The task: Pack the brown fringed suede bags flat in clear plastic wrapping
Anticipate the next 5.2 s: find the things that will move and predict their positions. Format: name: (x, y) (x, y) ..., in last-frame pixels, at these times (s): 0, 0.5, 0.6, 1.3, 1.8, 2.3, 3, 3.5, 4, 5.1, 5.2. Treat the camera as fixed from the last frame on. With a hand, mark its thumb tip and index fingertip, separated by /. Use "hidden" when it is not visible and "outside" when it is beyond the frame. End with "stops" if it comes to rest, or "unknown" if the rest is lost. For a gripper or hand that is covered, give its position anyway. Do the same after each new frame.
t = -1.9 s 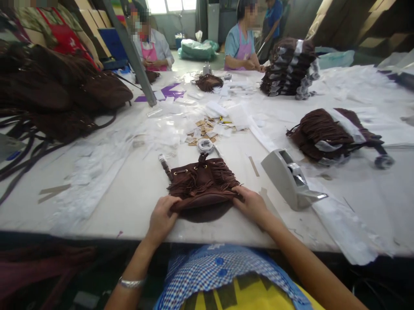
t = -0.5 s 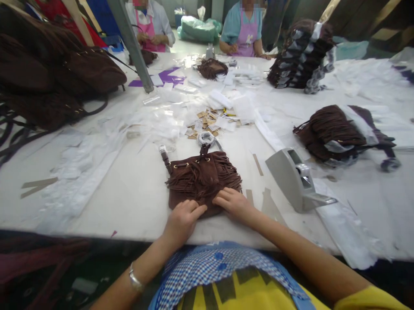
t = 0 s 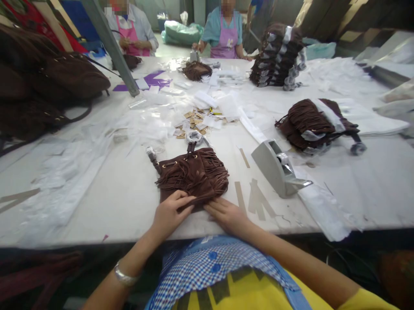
brown fringed suede bag: (193, 179) (191, 178) (190, 177) (188, 176) (188, 179) (196, 185) (199, 186) stops
left hand: (192, 205)/(196, 198) (190, 199)/(194, 194) (190, 200)/(195, 195) (186, 202)/(197, 192) (184, 207)/(196, 197) (184, 215)/(197, 204) (177, 225)/(188, 214) (173, 200)/(172, 185) (154, 194)/(155, 179) (203, 202)/(204, 185) (199, 199)/(199, 182)
right hand: (211, 220)/(203, 207) (191, 236)/(189, 204) (188, 232)/(187, 199) (212, 200)/(205, 197) (218, 180)/(217, 167) (232, 198)/(227, 176) (201, 227)/(192, 208) (204, 224)/(194, 214) (206, 221)/(196, 216) (212, 216)/(204, 208) (231, 203)/(223, 195)

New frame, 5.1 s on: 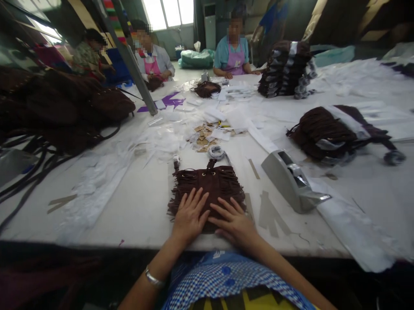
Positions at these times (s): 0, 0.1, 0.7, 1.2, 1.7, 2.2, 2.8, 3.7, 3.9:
brown fringed suede bag: (207, 198) (206, 197) (205, 196) (204, 194) stops
left hand: (210, 212)/(211, 195) (206, 209)/(207, 192) (202, 229)/(207, 217) (203, 223)/(206, 222) (206, 222)/(209, 221) (210, 224)/(211, 220) (207, 216)/(214, 209) (199, 219)/(217, 211) (199, 222)/(218, 213)
right hand: (219, 228)/(211, 218) (238, 215)/(229, 206) (224, 223)/(217, 216) (219, 219)/(218, 220) (221, 222)/(216, 219) (211, 210)/(205, 196) (232, 218)/(229, 220) (224, 217)/(229, 218) (234, 212)/(234, 218)

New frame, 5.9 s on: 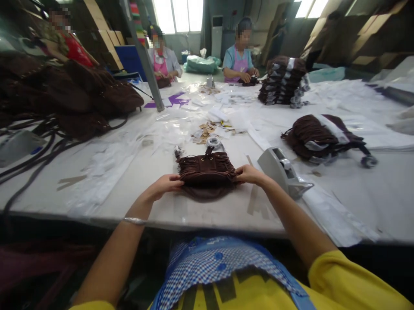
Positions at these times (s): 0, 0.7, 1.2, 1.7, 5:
left hand: (185, 183)/(186, 182) (174, 194)/(177, 183) (207, 192)/(211, 188) (199, 199)/(207, 194) (208, 156)/(205, 157)
right hand: (233, 180)/(233, 181) (237, 187)/(232, 180) (246, 185)/(234, 174) (223, 194)/(217, 193) (153, 210)/(155, 208)

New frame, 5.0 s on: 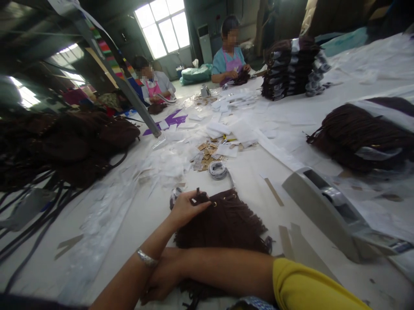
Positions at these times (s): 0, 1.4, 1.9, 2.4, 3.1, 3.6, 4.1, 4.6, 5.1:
brown fringed suede bag: (219, 239) (202, 225) (205, 214) (197, 203) (198, 211) (200, 211) (204, 214) (207, 238) (213, 260)
left hand: (210, 203)/(208, 200) (202, 212)/(205, 208) (202, 217)/(207, 214) (193, 226)/(204, 225) (227, 206)/(223, 205) (205, 208)/(204, 211) (200, 197)/(205, 191) (209, 238)/(206, 210) (216, 224)/(222, 226)
right hand: (146, 303)/(147, 299) (183, 248)/(178, 247) (224, 186)/(224, 197) (220, 189)/(224, 196) (220, 185)/(229, 197) (227, 186)/(235, 197) (225, 187)/(227, 189) (222, 226)/(218, 201) (212, 202)/(211, 194)

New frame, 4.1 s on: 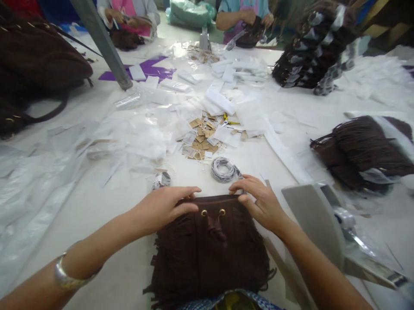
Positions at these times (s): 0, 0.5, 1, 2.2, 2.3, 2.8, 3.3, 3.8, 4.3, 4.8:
brown fringed suede bag: (210, 250) (210, 277) (220, 305) (218, 292) (217, 297) outside outside outside stops
small white tissue paper: hidden hidden hidden (246, 136) (249, 142) (246, 276) (220, 263) (219, 263) (220, 274) (212, 276)
left hand: (194, 201)/(199, 191) (201, 261)/(201, 223) (226, 263)/(226, 252) (223, 246)/(215, 222) (223, 247)/(215, 223) (225, 254)/(221, 239) (226, 277)/(210, 248) (203, 262)/(195, 240) (223, 273)/(215, 250) (216, 273)/(211, 259)
right hand: (233, 195)/(231, 194) (221, 247)/(221, 213) (213, 215)/(211, 201) (235, 140)/(234, 138) (244, 139)/(238, 138) (257, 267)/(248, 249) (226, 251)/(223, 234) (225, 257)/(224, 232) (233, 263)/(226, 244) (220, 278)/(216, 263)

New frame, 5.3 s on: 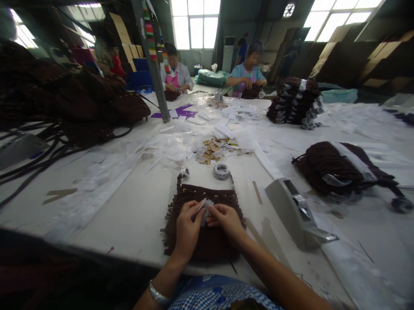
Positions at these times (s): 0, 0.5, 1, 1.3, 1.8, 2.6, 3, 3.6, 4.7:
piece of clear tape: hidden hidden hidden hidden hidden (336, 237) (331, 250) (209, 205) hidden
right hand: (209, 206)/(209, 211) (210, 205)/(210, 211) (211, 204)/(210, 210) (212, 204)/(208, 209) (296, 205)/(292, 197) (352, 241)/(340, 241) (329, 250)/(323, 252) (208, 202)/(211, 214) (214, 213)/(208, 213)

